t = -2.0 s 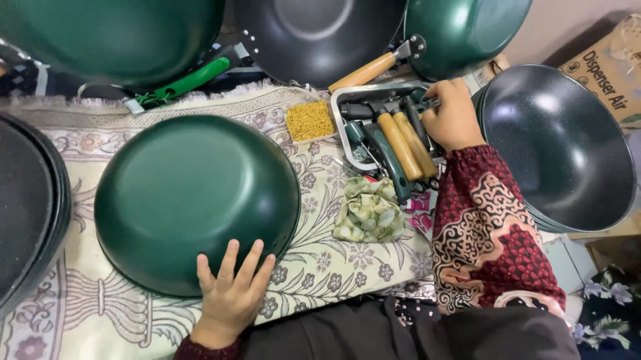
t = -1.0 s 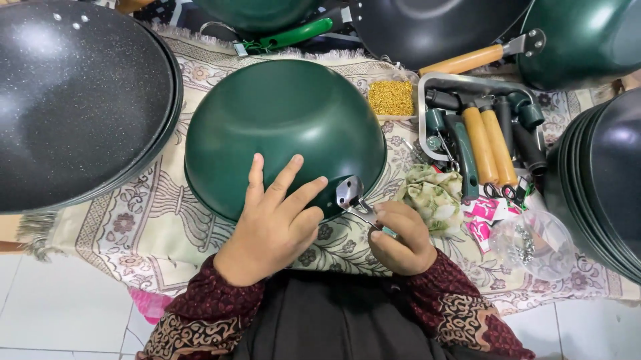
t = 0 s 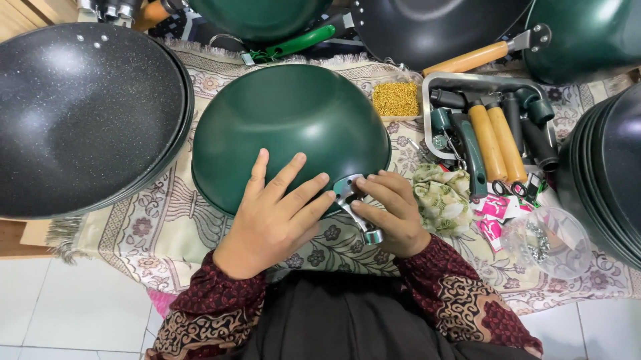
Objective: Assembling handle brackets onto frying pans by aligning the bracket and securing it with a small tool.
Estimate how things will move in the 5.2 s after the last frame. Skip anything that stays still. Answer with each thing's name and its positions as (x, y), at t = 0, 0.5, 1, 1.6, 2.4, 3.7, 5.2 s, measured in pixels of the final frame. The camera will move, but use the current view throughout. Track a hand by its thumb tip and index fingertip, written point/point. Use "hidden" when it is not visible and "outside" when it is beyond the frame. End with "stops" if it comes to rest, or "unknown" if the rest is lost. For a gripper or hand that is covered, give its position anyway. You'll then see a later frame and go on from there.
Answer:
green wok without a handle: (290, 143) (290, 139) (291, 133) (290, 121) (294, 120) (295, 120) (308, 124)
metal handle bracket: (356, 208) (344, 200) (337, 193) (349, 175) (344, 174) (344, 173) (350, 178)
left hand: (322, 207)/(329, 198) (309, 200)/(318, 191) (309, 184)/(319, 178) (312, 177)/(317, 157) (308, 172)/(320, 155) (308, 170)/(321, 157) (339, 171)/(341, 165)
right hand: (355, 211)/(353, 204) (347, 200)/(340, 198) (333, 186)/(327, 183) (350, 167)/(340, 163) (343, 170)/(335, 162) (344, 171)/(336, 164) (361, 168)/(355, 155)

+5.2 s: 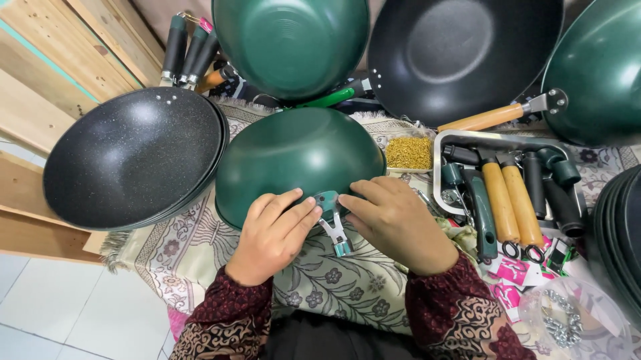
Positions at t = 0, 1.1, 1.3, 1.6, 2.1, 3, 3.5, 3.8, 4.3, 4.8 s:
left hand: (316, 214)/(322, 209) (316, 217)/(320, 216) (310, 220)/(317, 220) (307, 222)/(312, 222) (303, 220)/(313, 220) (306, 217)/(316, 217) (311, 219)/(317, 221) stops
right hand: (350, 214)/(343, 201) (364, 220)/(355, 210) (419, 227)/(420, 204) (468, 237)/(479, 220) (463, 242)/(471, 229) (404, 261)/(411, 242) (461, 204)/(461, 190) (444, 199)/(445, 195) (459, 199)/(463, 203) (469, 201)/(470, 200)

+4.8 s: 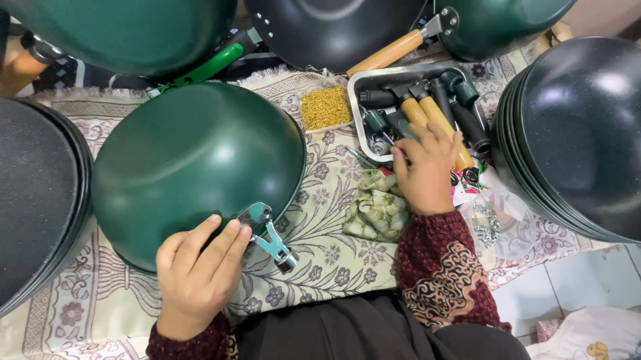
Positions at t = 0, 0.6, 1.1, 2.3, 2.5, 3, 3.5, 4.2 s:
green wok without a handle: (198, 178) (191, 183) (195, 187) (196, 188) (197, 189) (193, 194) stops
metal handle bracket: (267, 236) (265, 239) (267, 241) (267, 245) (266, 244) (265, 253) stops
left hand: (240, 235)/(249, 232) (236, 240)/(250, 232) (236, 241)/(252, 231) (238, 245)/(248, 242) (236, 245)/(248, 241) (232, 256)/(245, 248) stops
right hand: (395, 150)/(396, 148) (352, 223)/(352, 206) (357, 221)/(367, 197) (426, 192)/(435, 176) (417, 184)/(426, 167) (416, 169)/(416, 168) (376, 166)/(378, 161) (382, 179)/(388, 172)

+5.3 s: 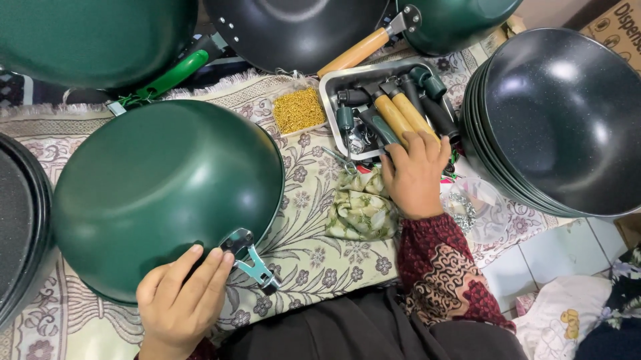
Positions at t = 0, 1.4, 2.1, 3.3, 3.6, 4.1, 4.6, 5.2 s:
green wok without a handle: (167, 201) (155, 204) (166, 203) (175, 208) (163, 211) (166, 223) (168, 225) (158, 230)
metal handle bracket: (251, 259) (246, 262) (249, 258) (260, 259) (250, 269) (262, 281) (261, 285) (247, 284)
clear plastic cup of screws: (470, 210) (470, 210) (470, 210) (399, 242) (325, 258) (342, 234) stops
left hand: (219, 269)/(232, 258) (214, 261)/(228, 259) (216, 265)/(230, 256) (229, 268)/(241, 258) (221, 270)/(228, 267) (234, 283)/(242, 280) (235, 283)/(245, 279) (220, 285)/(230, 275)
right hand: (383, 155)/(390, 151) (371, 130)/(368, 132) (378, 170)/(377, 151) (409, 285)/(405, 278) (339, 285)/(333, 286) (350, 261)/(350, 249) (338, 227)/(341, 233) (334, 230)/(335, 228)

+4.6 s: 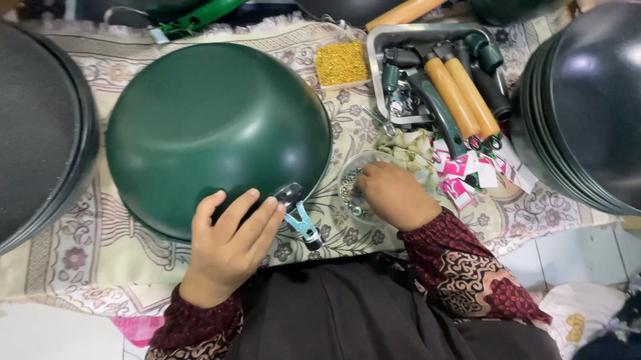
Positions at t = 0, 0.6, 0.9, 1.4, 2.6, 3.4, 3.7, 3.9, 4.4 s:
green wok without a handle: (218, 141) (211, 140) (203, 146) (217, 142) (222, 145) (228, 159) (228, 161) (228, 162) (229, 140)
metal handle bracket: (298, 216) (288, 210) (280, 214) (279, 217) (282, 219) (279, 233) (282, 233) (283, 234) (285, 206)
left hand: (274, 209)/(283, 208) (262, 206)/(272, 199) (250, 210)/(262, 199) (246, 214)/(259, 204) (248, 224)/(262, 213) (260, 232)/(251, 201) (268, 219)/(258, 197) (269, 219)/(253, 198) (265, 191)/(251, 175)
right hand: (369, 184)/(371, 191) (365, 186)/(366, 184) (340, 224)/(340, 214) (275, 194)/(270, 168) (290, 206)/(267, 188) (272, 215)/(268, 218) (276, 216)/(268, 211) (276, 215)/(267, 209) (301, 209)/(291, 207)

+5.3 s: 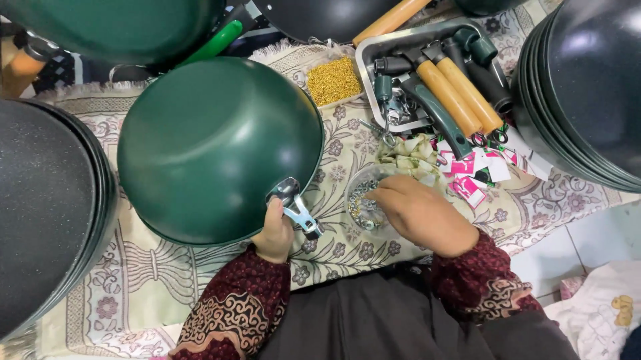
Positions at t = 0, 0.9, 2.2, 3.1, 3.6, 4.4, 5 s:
green wok without a handle: (220, 151) (220, 154) (214, 147) (215, 152) (208, 157) (193, 161) (191, 164)
metal handle bracket: (294, 207) (298, 210) (293, 207) (297, 209) (292, 214) (278, 221) (278, 221)
left hand: (282, 208)/(281, 199) (282, 203)/(259, 189) (291, 201)/(270, 190) (281, 200)/(265, 185) (278, 199)/(250, 181) (263, 200)/(249, 182) (258, 203)/(243, 182)
right hand: (380, 201)/(374, 199) (365, 216)/(357, 216) (368, 200)/(361, 202) (366, 200)/(364, 201) (313, 218)/(305, 219) (269, 196)/(261, 201) (271, 198)/(270, 206)

